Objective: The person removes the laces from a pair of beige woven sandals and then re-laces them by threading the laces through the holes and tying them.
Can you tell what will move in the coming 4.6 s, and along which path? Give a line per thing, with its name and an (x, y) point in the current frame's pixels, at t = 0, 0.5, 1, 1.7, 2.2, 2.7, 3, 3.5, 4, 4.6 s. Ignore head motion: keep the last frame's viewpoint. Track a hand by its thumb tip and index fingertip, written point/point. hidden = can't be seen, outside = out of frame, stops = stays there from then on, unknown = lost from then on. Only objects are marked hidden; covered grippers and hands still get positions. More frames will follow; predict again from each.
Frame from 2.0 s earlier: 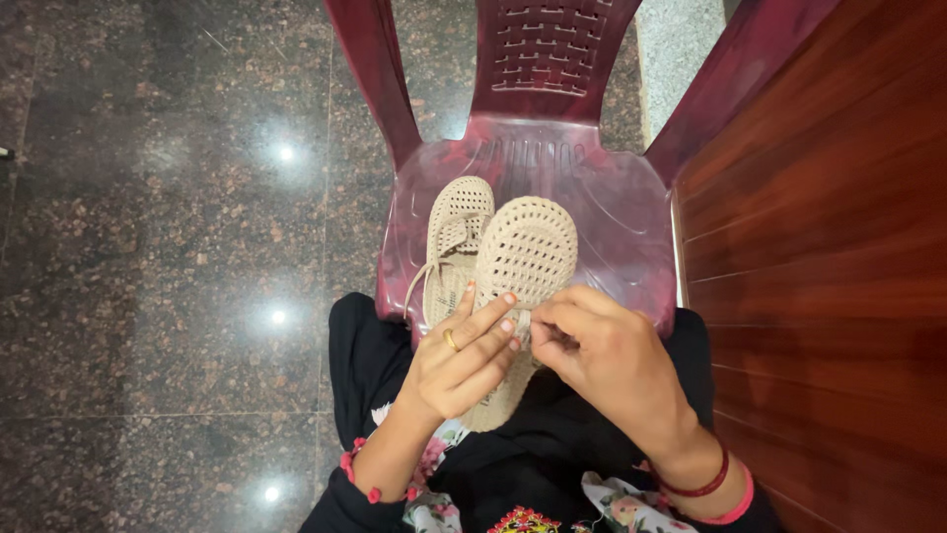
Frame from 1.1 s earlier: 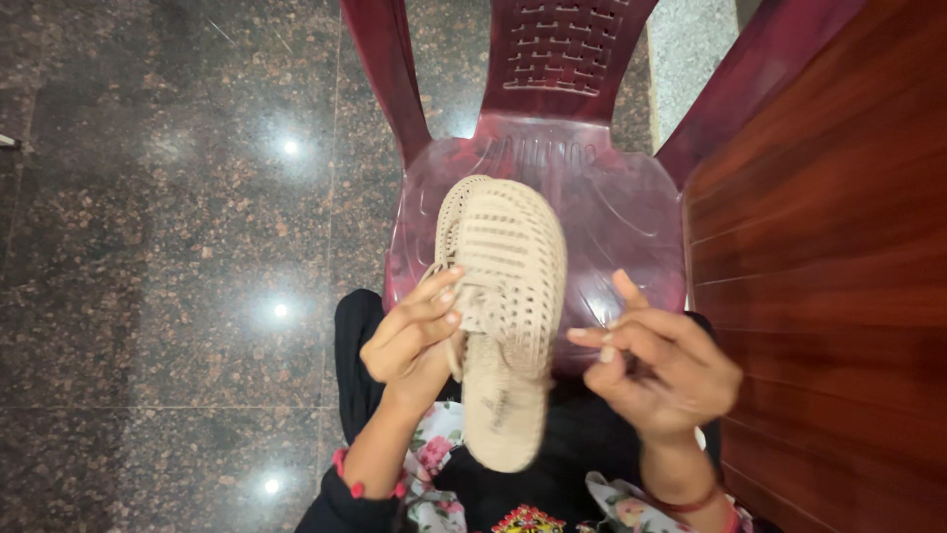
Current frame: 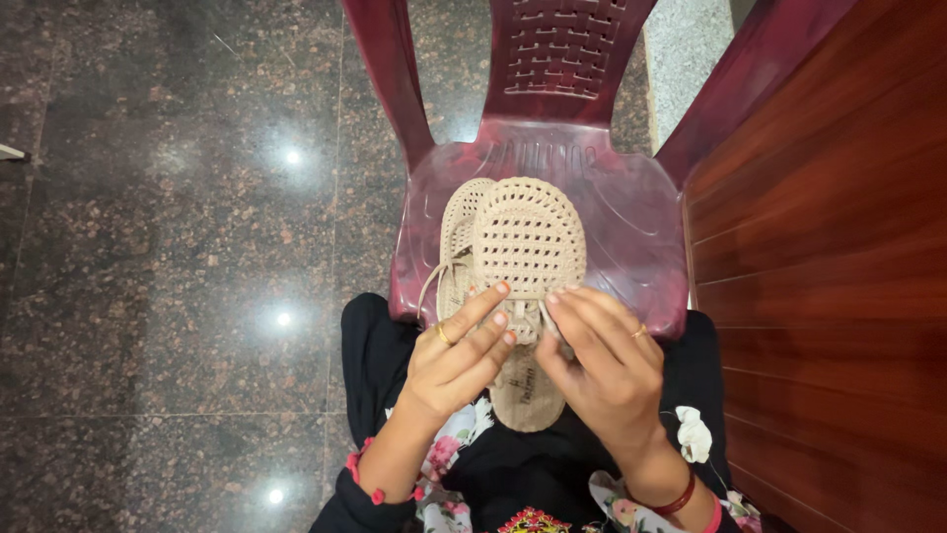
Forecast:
beige lace: (533, 308) (532, 299) (527, 291) (527, 294) (544, 291) (531, 304) (533, 307) (536, 309) (525, 299) (532, 305)
left hand: (511, 327)/(503, 340) (482, 311)/(489, 299) (498, 313)/(499, 312) (502, 323)/(512, 314) (504, 328)/(523, 316) (525, 325)/(529, 322) (520, 327)/(529, 322) (518, 328)/(525, 326) (509, 326)/(517, 317) (501, 326)/(504, 317)
right hand: (554, 317)/(554, 295) (573, 303)/(575, 287) (556, 303)/(552, 292) (553, 306)/(542, 287) (558, 297)/(561, 293) (543, 324)/(539, 302) (543, 314)/(542, 299) (551, 316)/(561, 311) (543, 317)/(536, 298) (546, 307)/(556, 300)

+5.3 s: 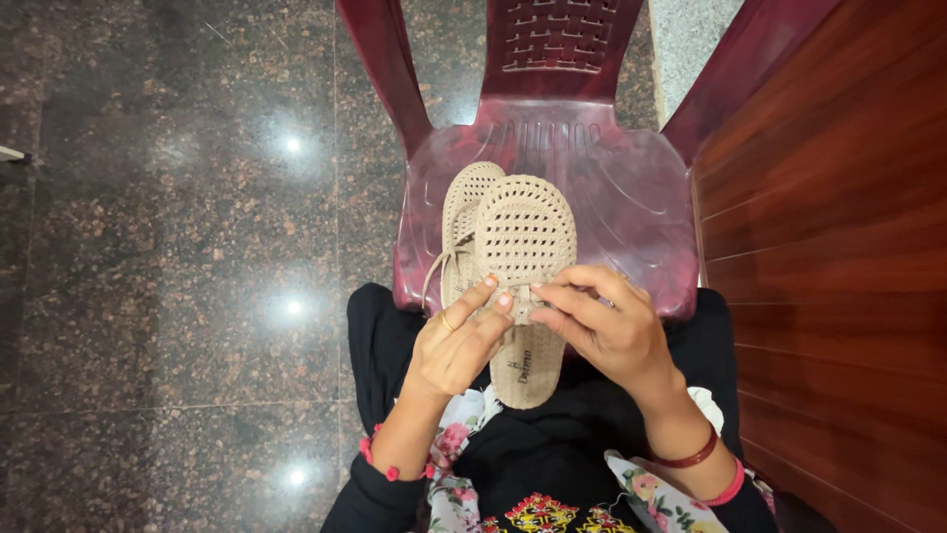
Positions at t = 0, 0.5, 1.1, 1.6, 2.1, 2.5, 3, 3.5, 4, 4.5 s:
right hand: (536, 313)/(542, 286) (559, 294)/(557, 290) (565, 291)/(554, 290) (548, 296)/(552, 291) (575, 287)/(565, 287) (563, 297)/(552, 266) (554, 291)/(555, 287) (577, 280)/(567, 279) (584, 256)/(576, 246) (552, 291)/(547, 280)

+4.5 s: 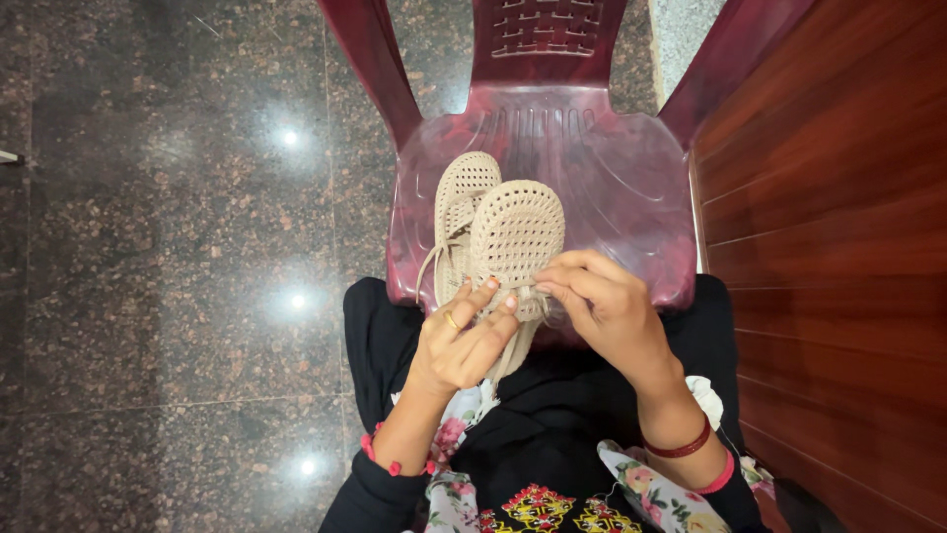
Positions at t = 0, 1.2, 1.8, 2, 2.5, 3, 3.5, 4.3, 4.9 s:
left hand: (510, 310)/(511, 308) (504, 309)/(504, 307) (504, 304)/(503, 311) (507, 308)/(505, 311) (510, 307)/(509, 309) (508, 307)/(506, 305) (507, 305)/(507, 305) (519, 330)/(527, 325) (520, 313)/(513, 318)
right hand: (547, 284)/(541, 273) (575, 265)/(570, 265) (594, 247)/(585, 249) (582, 264)/(580, 237) (552, 287)/(552, 278) (564, 270)/(557, 269) (588, 260)/(580, 262) (543, 307)/(545, 291) (535, 310)/(545, 289)

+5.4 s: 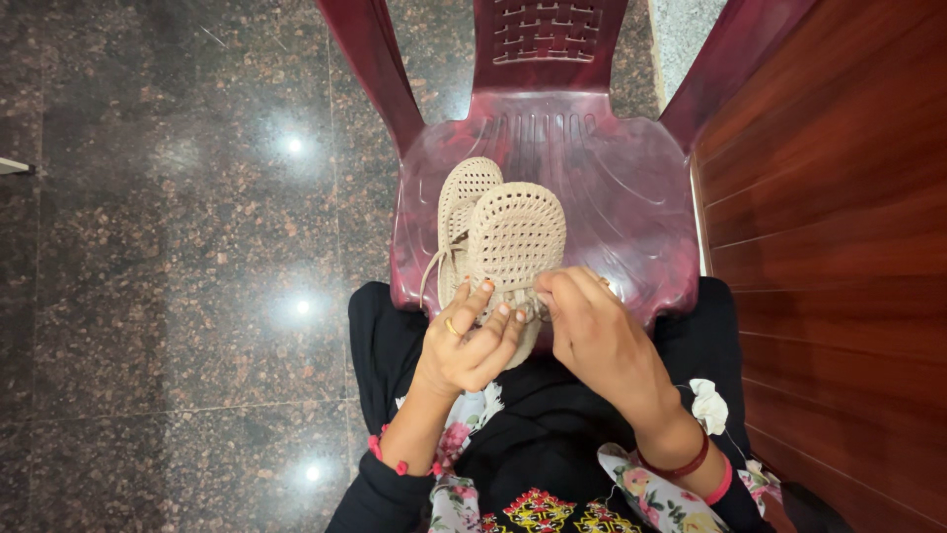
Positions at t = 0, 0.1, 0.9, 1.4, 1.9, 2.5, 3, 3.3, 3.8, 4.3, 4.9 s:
beige lace: (530, 298) (530, 297) (534, 290) (536, 295) (536, 290) (538, 287) (536, 286) (554, 311) (563, 304) (510, 288) (517, 289)
left hand: (518, 314)/(517, 315) (523, 313)/(519, 315) (517, 316)/(523, 307) (514, 315)/(518, 305) (512, 312)/(514, 305) (515, 309)/(511, 306) (511, 309)/(511, 307) (506, 308)/(504, 309) (506, 304)/(509, 304) stops
right hand: (548, 296)/(543, 288) (553, 293)/(544, 280) (537, 296)/(542, 281) (548, 285)/(542, 300) (561, 273)/(554, 286) (572, 266)/(565, 285) (587, 256)/(574, 278) (633, 251)/(622, 266) (603, 228)/(608, 203) (527, 331)/(511, 299) (531, 302)/(523, 289)

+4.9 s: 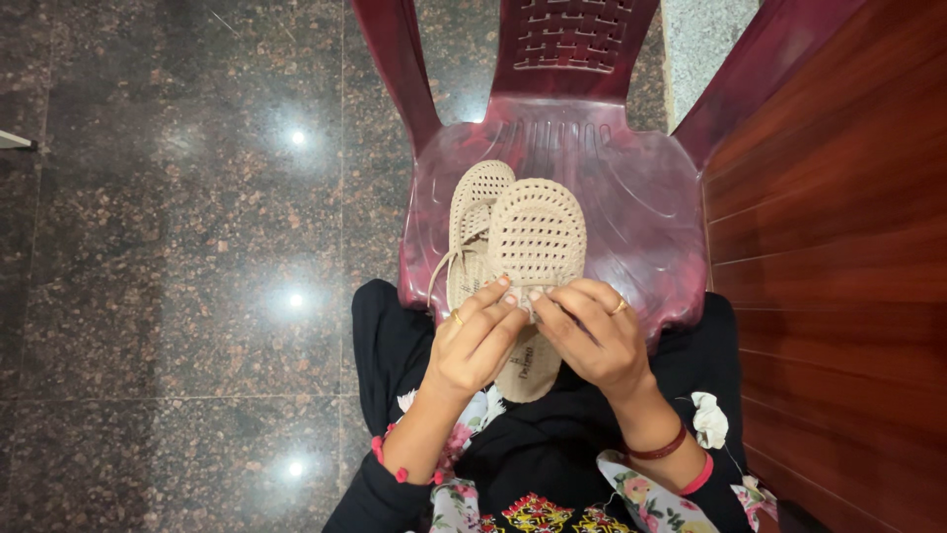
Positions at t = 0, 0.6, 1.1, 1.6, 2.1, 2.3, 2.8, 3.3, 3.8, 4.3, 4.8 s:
beige lace: (531, 293) (535, 290) (550, 290) (547, 289) (546, 293) (545, 296) (544, 302) (541, 304) (537, 305) (544, 304) (548, 304)
left hand: (521, 315)/(520, 304) (519, 321)/(522, 303) (521, 319)/(539, 284) (516, 331)/(534, 289) (533, 318)/(532, 292) (532, 315)/(527, 291) (528, 320)/(530, 303) (530, 333)/(529, 311) (526, 319)/(523, 305) (516, 337)/(531, 306) (525, 313)/(525, 303)
right hand: (543, 308)/(538, 294) (554, 296)/(558, 283) (575, 301)/(555, 299) (564, 314)/(554, 303) (571, 310)/(555, 303) (567, 314)/(553, 308) (563, 317)/(548, 317) (549, 326)/(542, 320) (557, 319)/(549, 320) (552, 319)/(545, 320) (562, 313)/(550, 319)

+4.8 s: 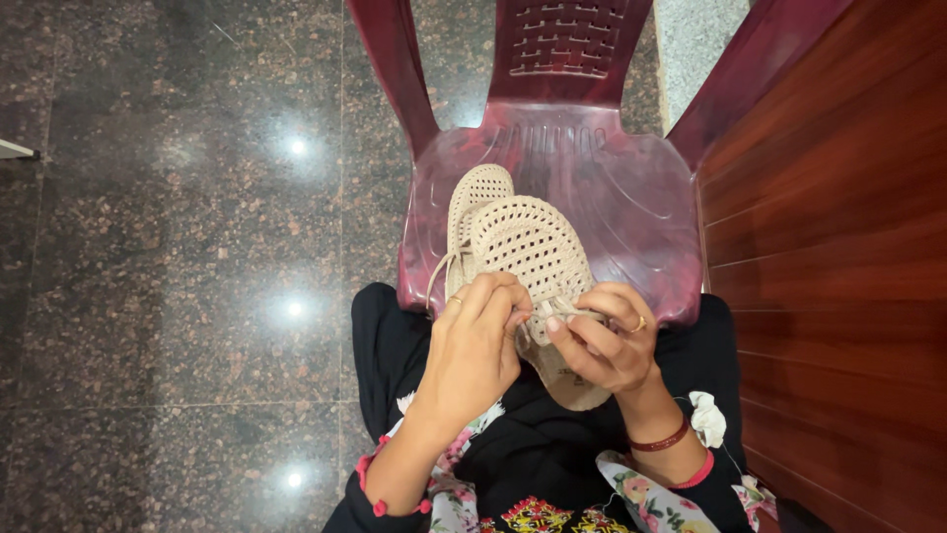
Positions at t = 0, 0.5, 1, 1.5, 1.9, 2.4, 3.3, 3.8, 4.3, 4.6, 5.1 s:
beige lace: (543, 306) (549, 306) (552, 302) (544, 313) (546, 314) (541, 305) (522, 303) (534, 304) (529, 311) (526, 312) (538, 307)
left hand: (520, 316)/(520, 306) (520, 300)/(517, 300) (539, 329)/(535, 303) (520, 322)/(527, 314) (528, 315)/(525, 318) (528, 331)/(519, 302) (501, 296)/(497, 301) (530, 337)/(516, 301) (517, 315)/(513, 312) (502, 306)/(500, 311) (531, 338)/(517, 303)
right hand: (558, 315)/(545, 321) (557, 325)/(544, 323) (557, 317)/(551, 320) (550, 326)/(542, 333) (549, 332)/(546, 339) (548, 315)/(542, 321) (529, 325)/(527, 324) (533, 326)/(539, 324) (535, 328)/(534, 332) (535, 335)/(534, 334) (538, 327)/(539, 323)

